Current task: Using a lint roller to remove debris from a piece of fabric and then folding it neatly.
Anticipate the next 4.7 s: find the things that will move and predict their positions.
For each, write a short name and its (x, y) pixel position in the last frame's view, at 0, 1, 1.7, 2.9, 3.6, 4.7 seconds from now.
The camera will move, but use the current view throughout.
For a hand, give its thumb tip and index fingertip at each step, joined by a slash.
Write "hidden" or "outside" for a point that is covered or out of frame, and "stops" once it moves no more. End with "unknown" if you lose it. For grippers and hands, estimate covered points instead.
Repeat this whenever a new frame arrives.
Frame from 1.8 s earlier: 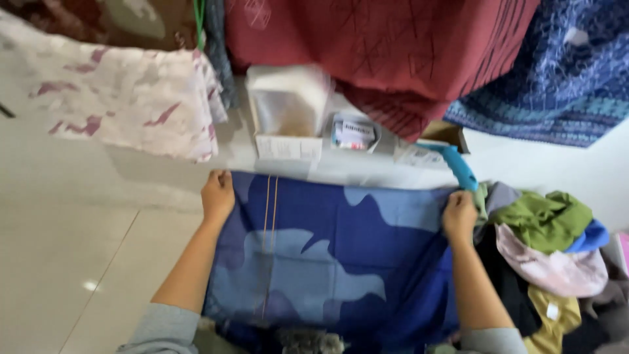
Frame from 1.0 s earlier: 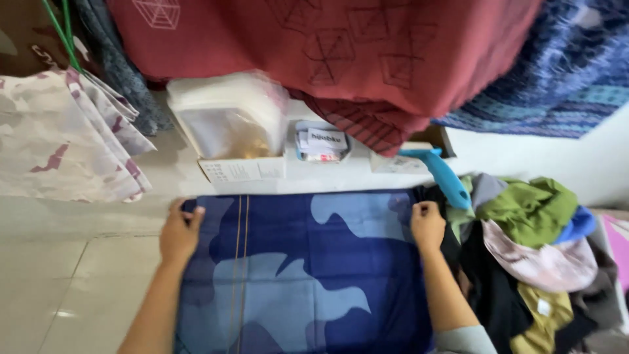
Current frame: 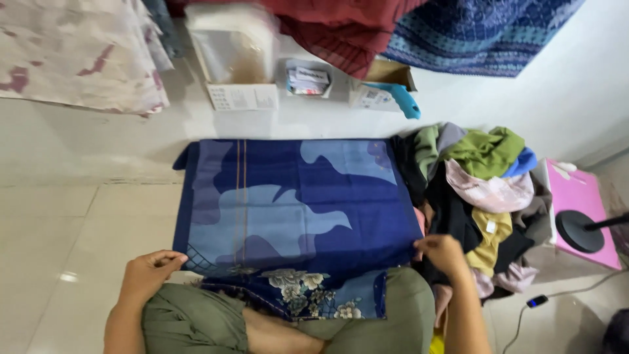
blue-handled lint roller: (398, 94) (267, 237) (224, 223) (285, 255) (259, 176) (301, 213)
left hand: (183, 261)/(180, 261) (185, 250)/(182, 252) (184, 242)/(183, 243) (214, 209)/(204, 190) (209, 212)/(198, 193) (212, 217)/(202, 197)
right hand: (420, 247)/(419, 245) (299, 259)/(290, 234) (243, 246)/(238, 229) (295, 286)/(295, 267) (268, 208)/(268, 183) (307, 250)/(308, 224)

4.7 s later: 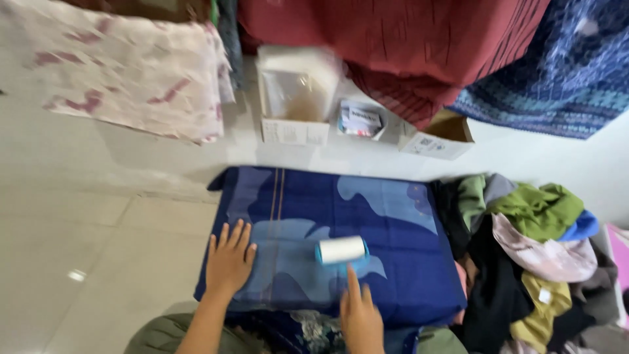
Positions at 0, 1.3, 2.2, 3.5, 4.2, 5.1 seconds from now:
blue-handled lint roller: (344, 256) (405, 309) (416, 309) (459, 278) (456, 149) (456, 149)
left hand: (255, 247)/(246, 225) (279, 259)/(272, 235) (279, 260)/(273, 236) (276, 258)/(270, 233) (277, 254)/(267, 230) (214, 313)/(208, 312)
right hand: (346, 295)/(351, 268) (408, 349)/(418, 324) (424, 346)/(431, 322) (471, 323)/(479, 299) (517, 163)/(495, 150) (445, 313)/(453, 321)

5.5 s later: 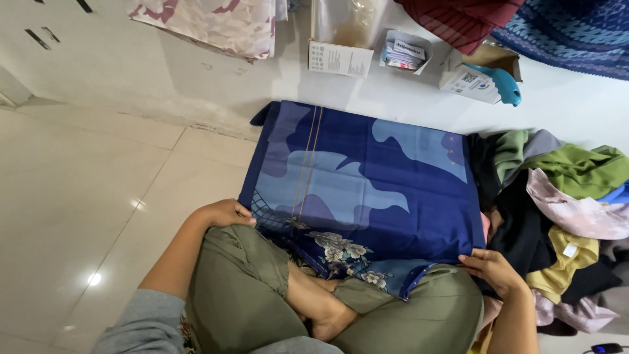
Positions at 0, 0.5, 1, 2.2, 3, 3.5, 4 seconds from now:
blue floral patterned scarf: (360, 197) (367, 184) (355, 185) (353, 184) (362, 182) (361, 182) (365, 175)
blue-handled lint roller: (499, 80) (499, 80) (499, 80) (499, 80) (499, 80) (499, 80) (518, 46)
left hand: (253, 223)/(251, 219) (254, 140)/(255, 146) (274, 99)/(272, 101) (254, 172)/(248, 170) (264, 188)/(256, 191) (265, 186)/(250, 180) (261, 185)/(252, 176)
right hand: (464, 258)/(460, 258) (521, 194)/(519, 193) (477, 138)/(478, 140) (475, 231)/(481, 239) (469, 244)/(478, 244) (507, 186)/(516, 184) (513, 73)/(524, 59)

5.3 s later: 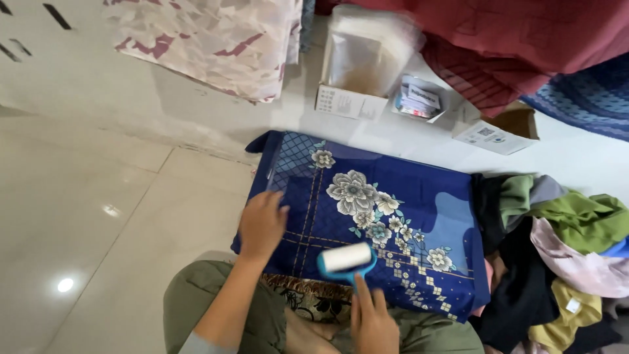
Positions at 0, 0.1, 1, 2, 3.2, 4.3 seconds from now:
blue-handled lint roller: (349, 265) (348, 242) (369, 274) (389, 283) (428, 236) (456, 232)
left hand: (284, 208)/(280, 192) (302, 201)/(300, 184) (307, 207)/(298, 185) (306, 207)/(297, 185) (306, 210)/(298, 186) (303, 213)/(295, 188)
right hand: (353, 297)/(353, 274) (352, 270)/(354, 250) (370, 308)/(375, 285) (392, 318)/(397, 294) (433, 264)/(443, 241) (465, 258)/(474, 239)

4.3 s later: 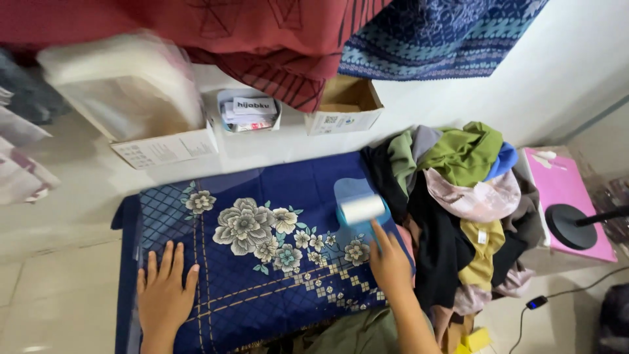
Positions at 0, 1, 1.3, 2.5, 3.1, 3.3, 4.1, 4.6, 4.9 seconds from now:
blue floral patterned scarf: (265, 251) (265, 251) (265, 251) (276, 246) (273, 250) (270, 251) (246, 206) (261, 234) (262, 244)
blue-handled lint roller: (365, 213) (392, 238) (373, 98) (357, 128) stops
left hand: (197, 271)/(178, 247) (202, 268)/(180, 244) (199, 262)/(176, 243) outside outside outside (73, 267)/(58, 270) (135, 326)/(123, 334) (133, 340)/(122, 339)
right hand: (373, 244)/(374, 222) (409, 275)/(409, 251) (391, 135)/(392, 111) (405, 284)/(403, 288) (414, 277)/(410, 280) (414, 275)/(409, 280) (413, 209)/(407, 208) (395, 260)/(394, 261) (397, 264)/(399, 261)

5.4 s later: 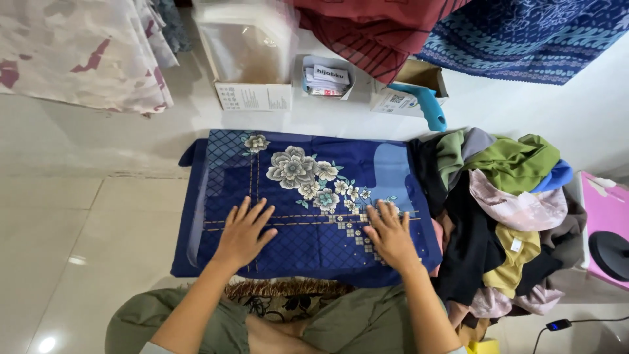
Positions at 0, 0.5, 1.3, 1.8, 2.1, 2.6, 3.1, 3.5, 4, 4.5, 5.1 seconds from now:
blue-handled lint roller: (425, 99) (425, 99) (416, 102) (220, 249) (297, 229) (405, 231) (333, 243) (453, 253) (440, 180) (442, 77) (453, 98)
left hand: (274, 231)/(272, 209) (231, 226)/(230, 202) (179, 216)/(189, 206) (175, 219)/(204, 193) (240, 227)/(241, 201) (257, 236)/(249, 209) (257, 237)/(250, 210) (262, 235)/(256, 209) (260, 234)/(251, 206) (260, 236)/(249, 208) (255, 243)/(244, 213)
right hand: (367, 228)/(367, 207) (405, 213)/(413, 199) (428, 152)/(432, 129) (251, 247)/(234, 242) (330, 231)/(310, 224) (453, 245)/(419, 225) (369, 244)/(346, 237) (490, 267)/(470, 254) (470, 213)/(470, 188) (451, 120)/(465, 93) (448, 158)/(469, 138)

